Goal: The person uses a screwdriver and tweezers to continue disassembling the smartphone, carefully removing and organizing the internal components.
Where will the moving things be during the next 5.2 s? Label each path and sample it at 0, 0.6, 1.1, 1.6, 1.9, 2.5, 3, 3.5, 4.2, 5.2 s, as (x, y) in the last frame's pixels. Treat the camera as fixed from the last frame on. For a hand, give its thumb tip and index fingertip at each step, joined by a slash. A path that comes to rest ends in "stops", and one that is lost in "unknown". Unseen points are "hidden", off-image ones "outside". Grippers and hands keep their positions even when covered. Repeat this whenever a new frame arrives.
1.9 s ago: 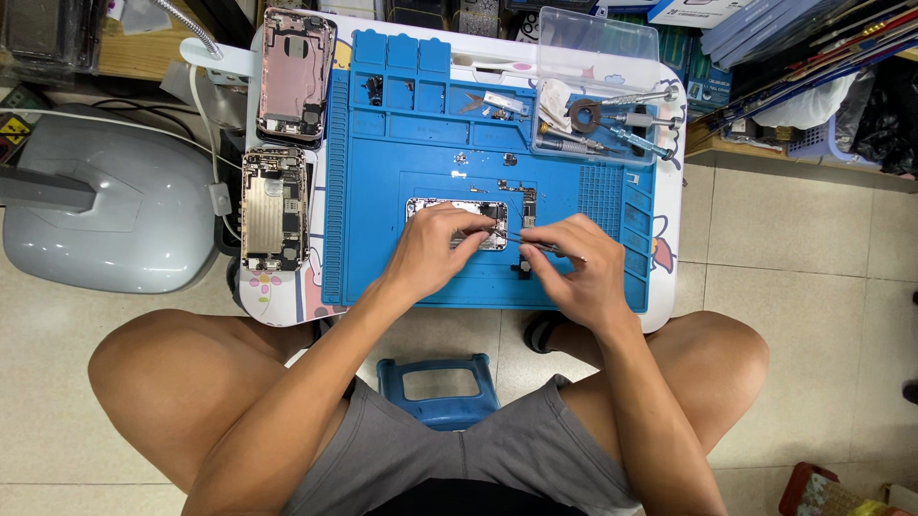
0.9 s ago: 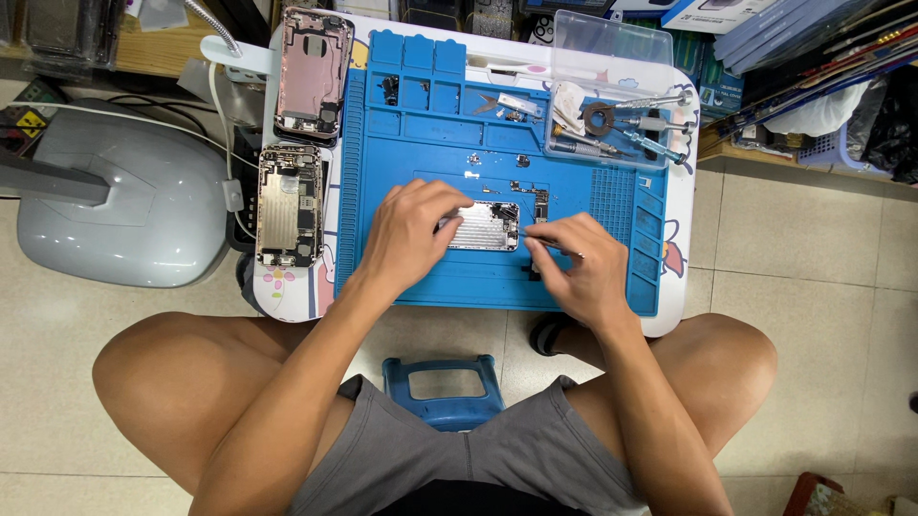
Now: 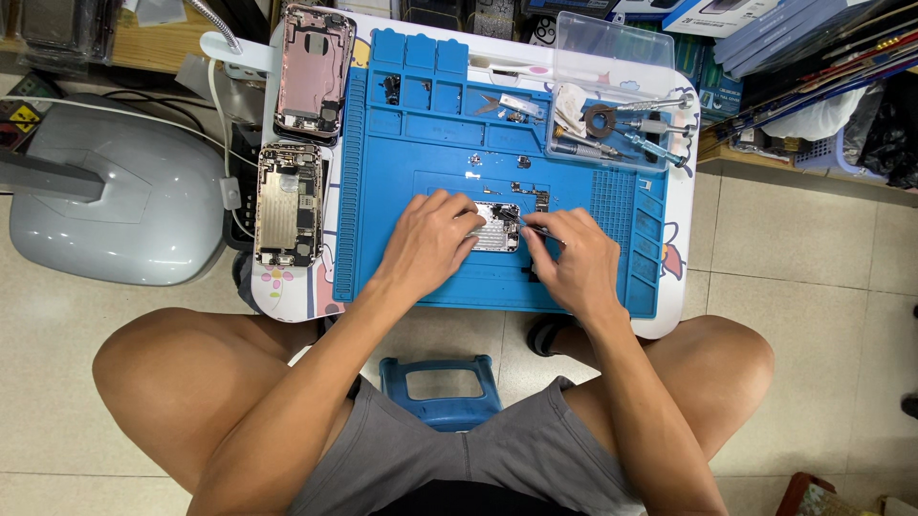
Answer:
metal tweezers: (545, 234) (543, 240) (525, 255) (520, 263) (517, 263) (512, 263) (488, 273) (490, 274) (548, 260) (527, 296)
small silver metal bracket: hidden hidden (494, 237) (489, 245) (485, 246) (479, 252) (457, 261) stops
left hand: (474, 237)/(475, 228) (486, 234)/(492, 230) (479, 232)/(485, 231) (480, 240)/(476, 241) (480, 241)/(474, 245) (474, 244)/(473, 232) (448, 268)/(446, 258) (451, 262)/(443, 260) stops
right hand: (528, 228)/(525, 220) (524, 239)/(516, 232) (516, 248)/(507, 245) (509, 254)/(502, 252) (508, 258)/(500, 256) (502, 261)/(492, 261) (479, 270)/(474, 270) (483, 271)/(476, 270) (528, 255)/(518, 250) (513, 287)/(507, 285)

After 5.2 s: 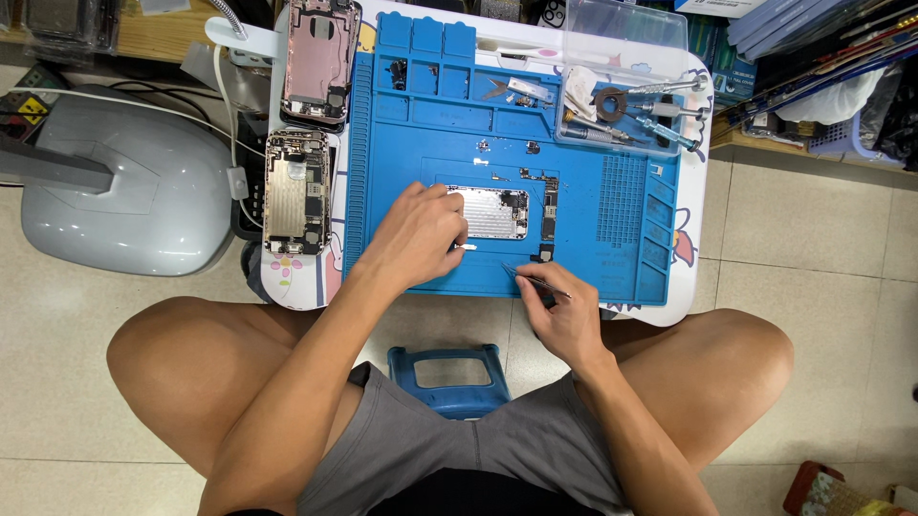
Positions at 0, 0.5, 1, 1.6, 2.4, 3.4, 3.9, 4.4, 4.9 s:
metal tweezers: (536, 282) (537, 282) (537, 281) (520, 283) (538, 281) (484, 275) (484, 275) (521, 289) (544, 288)
left hand: (459, 248)/(455, 247) (465, 233)/(460, 237) (460, 220)/(464, 209) stops
right hand: (523, 274)/(516, 271) (524, 276)/(518, 271) (524, 277)/(517, 271) (509, 278)/(499, 273) (520, 274)/(518, 270) (476, 267)/(465, 264) (473, 269)/(464, 264) (504, 281)/(499, 280) (526, 277)/(524, 275)

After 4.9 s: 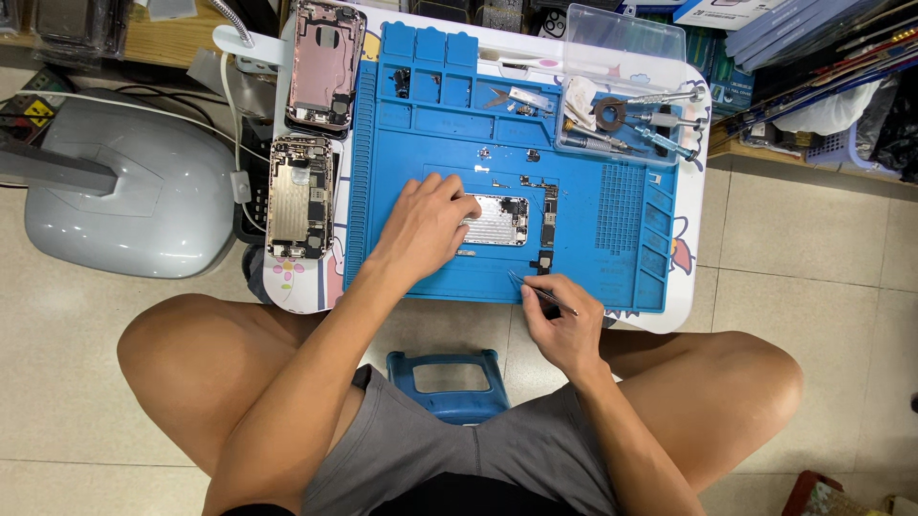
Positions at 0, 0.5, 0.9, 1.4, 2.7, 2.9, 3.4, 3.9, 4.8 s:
metal tweezers: (544, 294) (542, 293) (540, 292) (505, 284) (509, 273) (511, 274) (508, 273) (508, 273) (613, 229)
left hand: (462, 228)/(473, 216) (462, 228)/(474, 214) (462, 229)/(472, 215) (464, 228)/(474, 218) (468, 238)/(472, 219) (464, 243)/(472, 218) (463, 246)/(471, 219) (462, 246)/(472, 218) (504, 248)/(510, 220)
right hand: (526, 283)/(524, 281) (525, 280)/(523, 279) (523, 281)/(520, 281) (496, 277)/(488, 273) (497, 265)/(492, 260) (497, 263)/(488, 258) (495, 263)/(486, 258) (496, 264)/(486, 259) (611, 234)/(605, 216)

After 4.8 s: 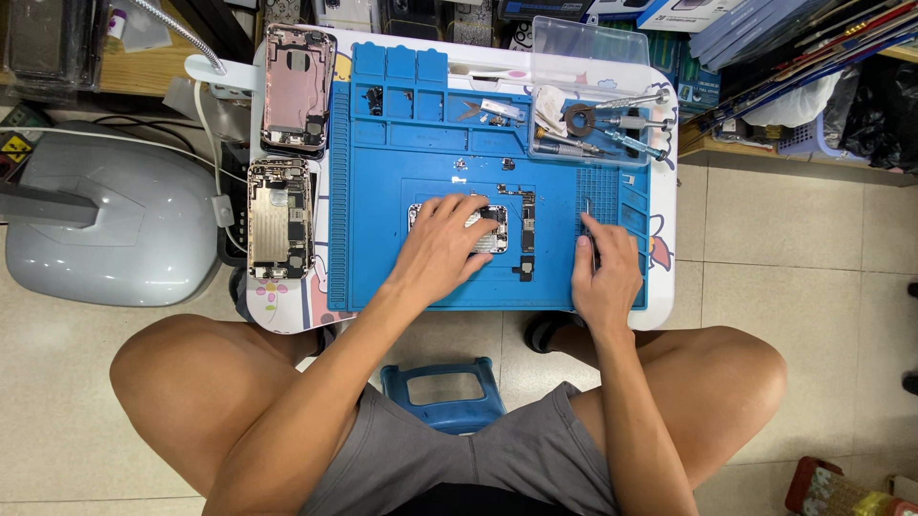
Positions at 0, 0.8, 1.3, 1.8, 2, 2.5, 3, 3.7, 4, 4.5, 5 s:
metal tweezers: (590, 232) (551, 223) (531, 236) (528, 234) (526, 236) (524, 239) (551, 237) stops
left hand: (485, 257)/(490, 229) (486, 255)/(492, 223) (486, 254)/(491, 222) (493, 246)/(487, 215) (492, 227)/(493, 215) (496, 214)/(505, 224) (444, 166)/(449, 166) (405, 134)/(398, 135) (402, 131)/(396, 132) (405, 158)/(401, 151) (415, 161)/(404, 137)
right hand: (588, 238)/(582, 220) (555, 234)/(557, 216) (531, 236)/(526, 226) (529, 236)/(521, 226) (534, 240)/(524, 234) (539, 244)/(525, 241) (555, 238)/(550, 232) (557, 246)/(556, 238) stops

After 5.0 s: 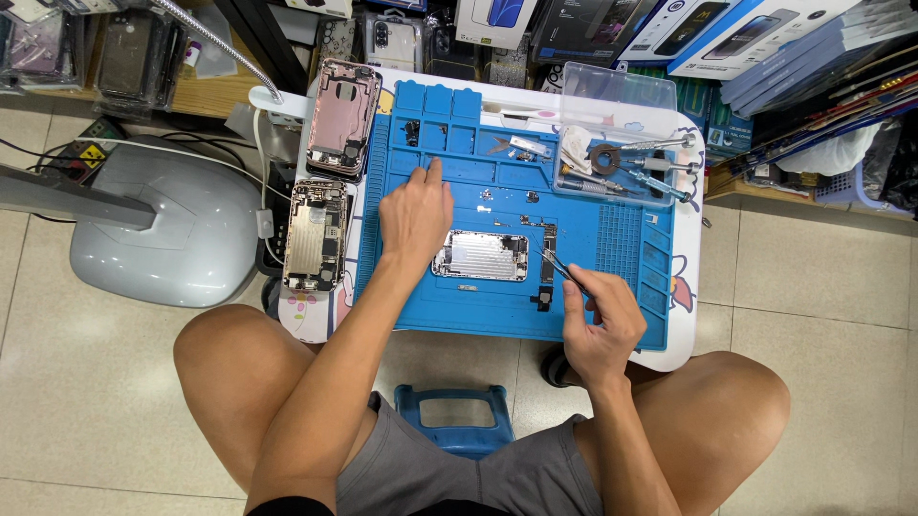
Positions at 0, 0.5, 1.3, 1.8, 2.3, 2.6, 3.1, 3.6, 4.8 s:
metal tweezers: (567, 274) (612, 253) (608, 259) (608, 259) (608, 259) (608, 259) hidden hidden hidden
light blue precision screwdriver: (656, 183) (656, 183) (656, 183) (665, 188) (670, 172) (637, 200) (555, 239) stops
left hand: (444, 188)/(436, 165) (458, 189)/(453, 174) (507, 280)/(509, 254) (507, 279)/(511, 255) (509, 278)/(514, 249) (509, 279)/(514, 248) (509, 278)/(517, 248) (507, 280)/(515, 250) (506, 282)/(515, 241)
right hand: (570, 278)/(569, 268) (614, 261)/(617, 247) (640, 223)/(639, 214) (670, 197)/(671, 181) (684, 175)/(683, 169) (654, 189)/(653, 191) (551, 233)/(556, 233) (539, 235)/(545, 233) (538, 238)/(550, 235)

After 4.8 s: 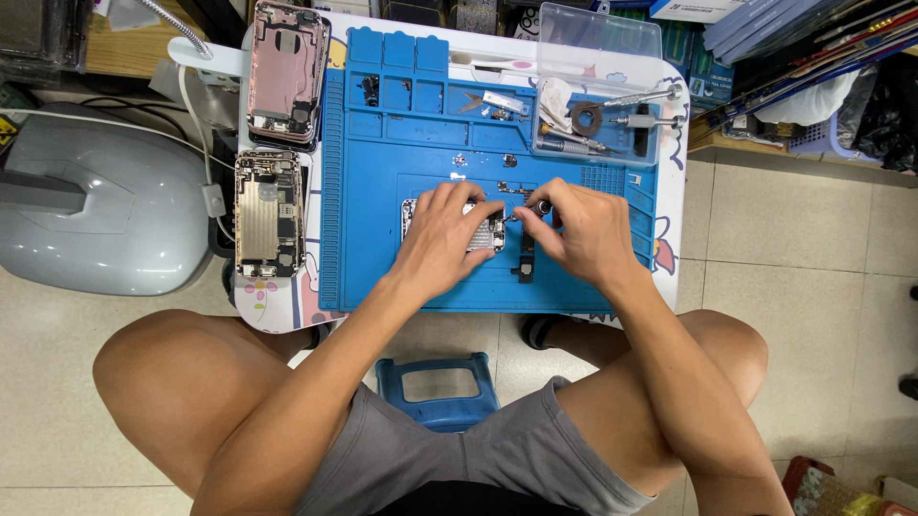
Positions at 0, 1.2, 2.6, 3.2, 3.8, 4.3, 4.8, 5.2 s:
right hand: (520, 209)/(533, 205) (522, 213)/(527, 213) (518, 198)/(516, 194) (518, 200)/(512, 190) (515, 201)/(513, 190) (515, 205)/(514, 195) (513, 208)/(520, 200) (520, 211)/(522, 196)

